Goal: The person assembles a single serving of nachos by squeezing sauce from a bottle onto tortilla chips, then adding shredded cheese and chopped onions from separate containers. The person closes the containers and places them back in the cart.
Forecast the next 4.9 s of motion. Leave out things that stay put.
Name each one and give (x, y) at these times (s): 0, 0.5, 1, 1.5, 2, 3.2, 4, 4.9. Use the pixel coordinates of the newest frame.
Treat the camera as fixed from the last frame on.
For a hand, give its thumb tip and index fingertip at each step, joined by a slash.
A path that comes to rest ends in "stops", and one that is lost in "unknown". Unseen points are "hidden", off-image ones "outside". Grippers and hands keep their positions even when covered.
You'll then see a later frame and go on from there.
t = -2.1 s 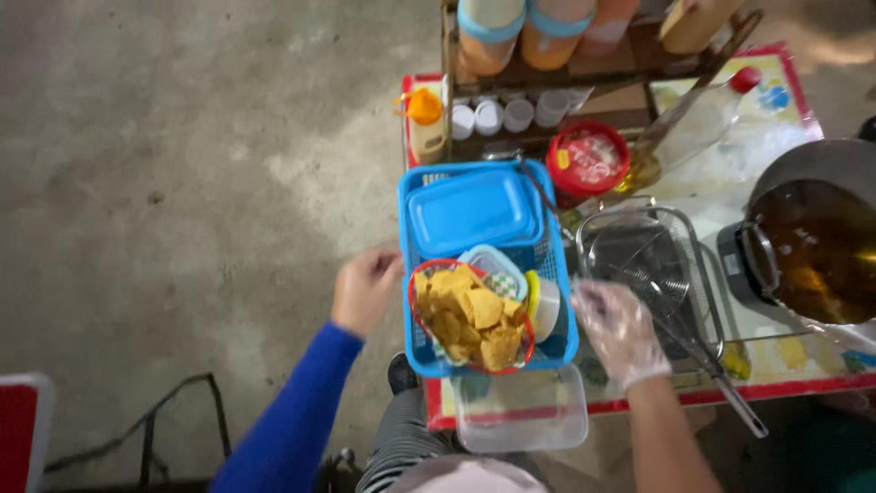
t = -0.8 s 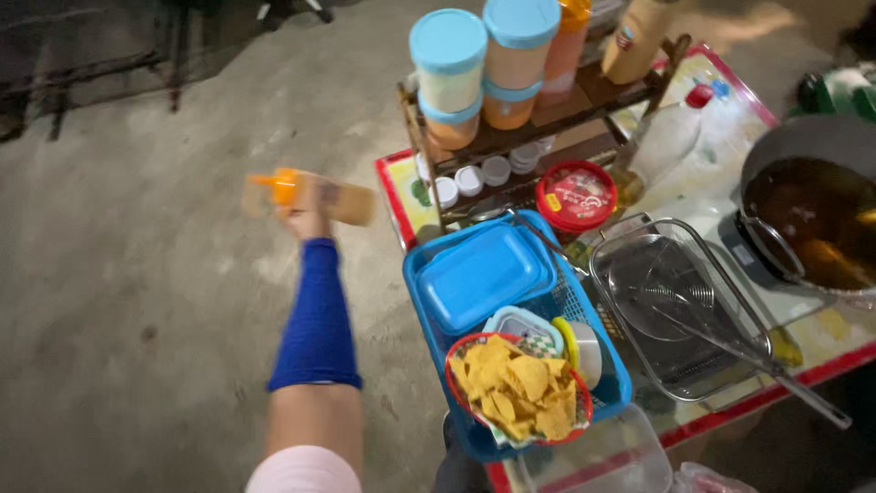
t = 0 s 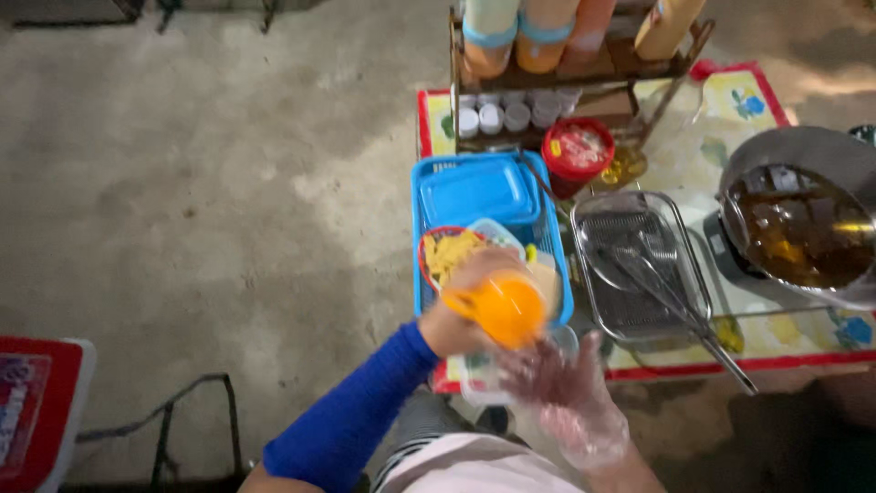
sauce squeeze bottle with orange cap: (520, 297) (576, 327) (564, 268) (558, 233) (544, 223) (511, 208) (510, 215) (515, 234)
left hand: (520, 336)/(520, 287) (514, 357)/(520, 331) (490, 267)/(489, 257) (475, 239)/(484, 233) (463, 239)/(471, 230) (425, 239)/(428, 218) (423, 248)/(425, 228) (420, 269)/(423, 250)
right hand: (592, 342)/(523, 335) (627, 316)/(594, 303) (624, 265)/(595, 250) (629, 239)/(597, 219) (582, 226)/(572, 219) (509, 216)/(527, 189) (496, 225)/(520, 190) (493, 252)/(519, 211)

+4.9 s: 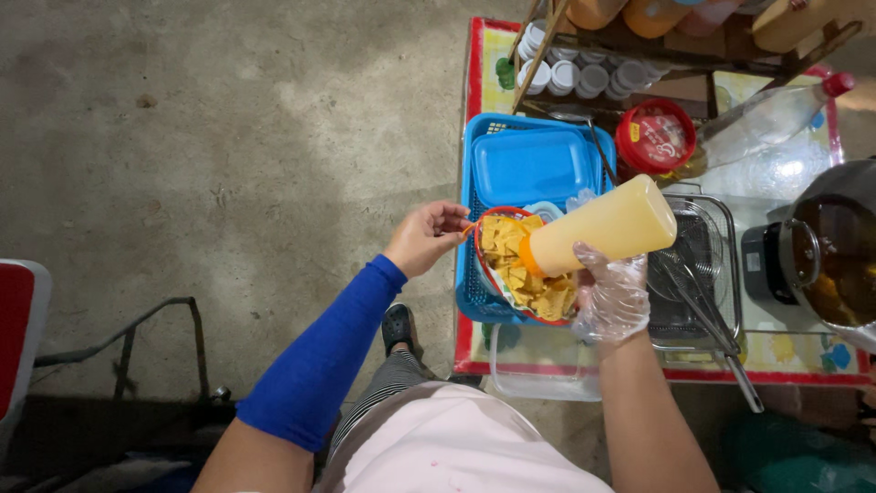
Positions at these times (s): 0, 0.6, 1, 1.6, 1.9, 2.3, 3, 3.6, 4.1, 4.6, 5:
sauce squeeze bottle with orange cap: (600, 231) (631, 248) (653, 266) (681, 266) (673, 238) (689, 248) (647, 202) (628, 235) (630, 245) (656, 272) (668, 292)
left hand: (462, 237)/(466, 215) (485, 241)/(492, 221) (502, 254)/(509, 234) (527, 248)/(534, 231) (517, 226)/(523, 207) (532, 230)/(541, 211) (499, 200)/(504, 181) (482, 227)/(490, 208) (481, 238)/(490, 218) (502, 250)/(511, 230) (515, 269)/(523, 252)
right hand: (575, 249)/(609, 206) (612, 267)/(654, 231) (632, 286)/(672, 248) (656, 283)/(705, 245) (647, 256)/(696, 219) (660, 263)/(713, 226) (613, 223)/(672, 176) (591, 255)/(646, 212) (590, 264)/(644, 224) (619, 292)/(679, 247) (633, 310)/(688, 274)

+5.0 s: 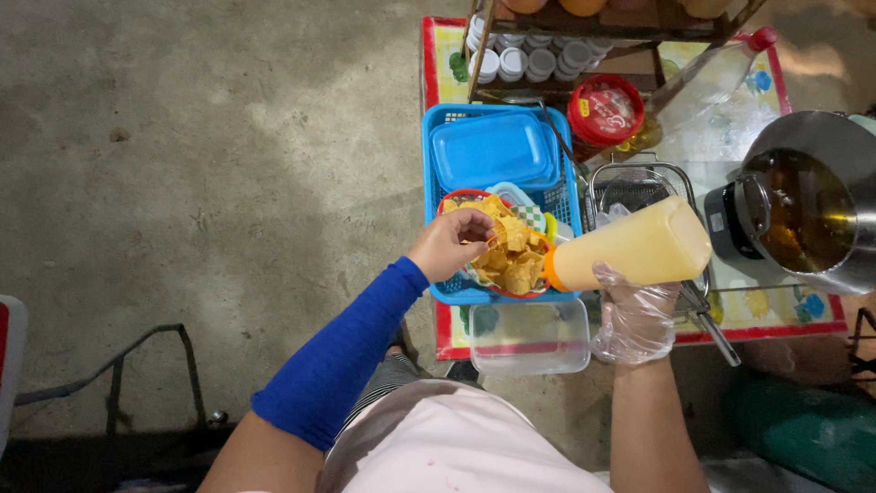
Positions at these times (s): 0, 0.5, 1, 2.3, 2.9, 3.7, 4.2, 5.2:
sauce squeeze bottle with orange cap: (627, 249) (616, 235) (633, 218) (584, 167) (556, 160) (557, 196) (565, 189) (577, 219)
left hand: (484, 247)/(489, 230) (472, 239)/(476, 219) (488, 221)/(494, 201) (453, 195)/(456, 175) (434, 192)/(436, 173) (430, 229)/(432, 211) (436, 216)/(437, 194) (441, 238)/(446, 217)
right hand: (593, 268)/(640, 227) (581, 258)/(631, 210) (594, 235)/(650, 188) (546, 191)/(600, 134) (516, 181)/(561, 128) (519, 222)/(555, 169) (527, 212)/(568, 160) (544, 245)/(584, 193)

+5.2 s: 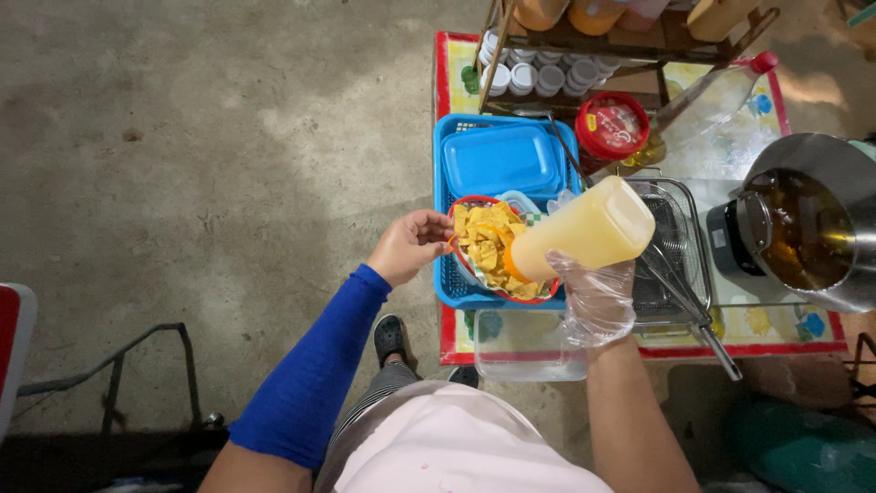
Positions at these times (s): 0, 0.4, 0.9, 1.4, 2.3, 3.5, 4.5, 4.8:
sauce squeeze bottle with orange cap: (580, 233) (605, 243) (613, 228) (630, 218) (615, 213) (578, 199) (617, 212) (660, 273)
left hand: (446, 247)/(451, 227) (466, 252)/(471, 233) (471, 239)/(475, 218) (490, 227)/(495, 207) (478, 222)/(484, 202) (449, 219)/(453, 199) (499, 192)/(501, 170) (628, 242)/(634, 212)
right hand: (548, 256)/(588, 208) (571, 262)/(608, 221) (579, 248)/(622, 207) (594, 237)/(643, 197) (580, 232)/(625, 192) (546, 222)/(592, 173) (628, 214)/(627, 199) (689, 282)/(656, 253)

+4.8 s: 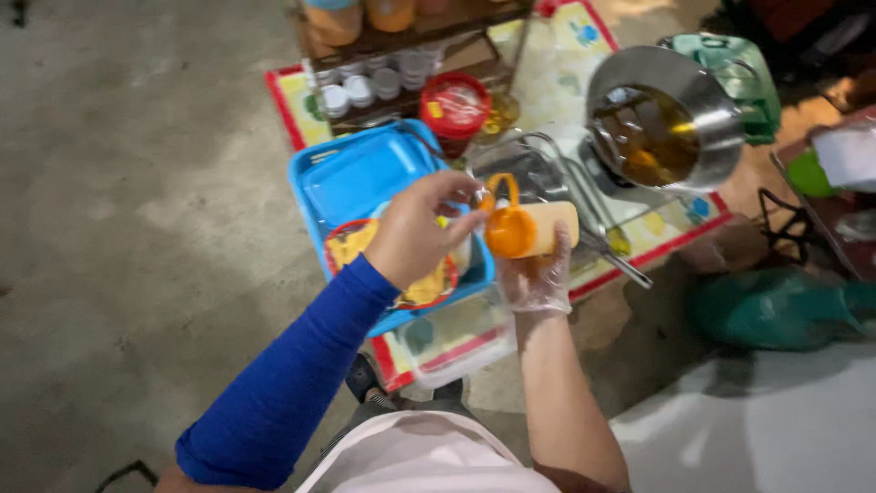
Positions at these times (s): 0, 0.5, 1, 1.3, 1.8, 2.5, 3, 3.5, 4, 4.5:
sauce squeeze bottle with orange cap: (531, 229) (695, 241) (643, 233) stops
blue rectangular lid: (367, 178) (367, 178) (367, 178) (367, 178) (367, 178) (373, 185) (398, 140) (520, 342) (458, 343) (455, 340)
left hand: (478, 218)/(473, 188) (449, 281)/(439, 248) (417, 275)/(400, 245) (360, 254)/(349, 236) (301, 226)/(300, 223) (328, 206)/(317, 197) (303, 220)/(305, 212) (375, 370)/(396, 383) (394, 360)/(384, 352) (395, 353)/(391, 358)
right hand: (566, 223)/(533, 208) (713, 226)/(702, 207) (657, 232)/(633, 215) (674, 248)/(636, 234) (457, 206)/(451, 199) (423, 179)/(431, 181) (466, 147)/(473, 145) (617, 330)/(593, 319) (518, 305)/(504, 301) (500, 341)/(499, 326)

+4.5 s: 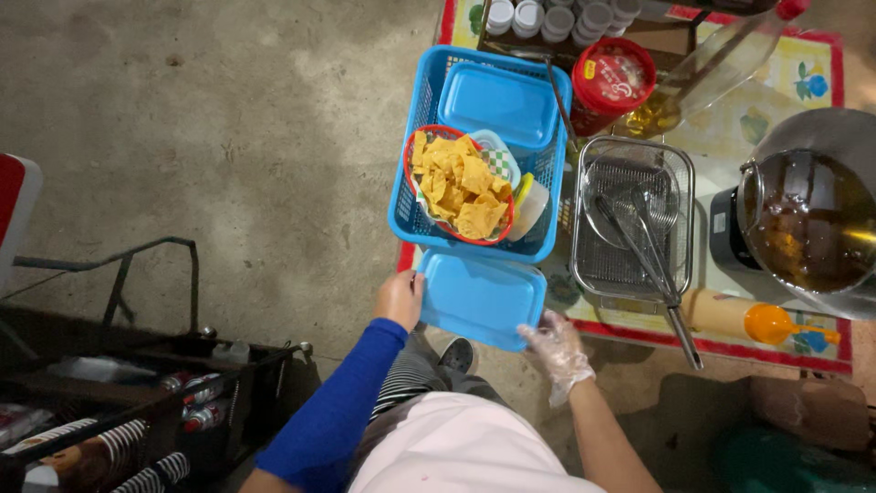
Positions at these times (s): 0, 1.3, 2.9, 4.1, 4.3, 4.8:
blue rectangular lid: (479, 299) (510, 89) (463, 87) stops
clear rectangular plastic container: (476, 310) (508, 116) (482, 113) stops
round tub with yellow lid: (528, 207) (528, 207) (560, 164) (453, 188) (446, 197) (434, 235)
left hand: (422, 278)/(417, 281) (467, 81)/(452, 104) (263, 308)/(266, 296) outside outside outside
right hand: (519, 330)/(526, 318) (577, 88)/(578, 123) (533, 144)/(551, 142) (478, 165)/(465, 161) (477, 170)/(460, 165) (474, 199)/(444, 192)

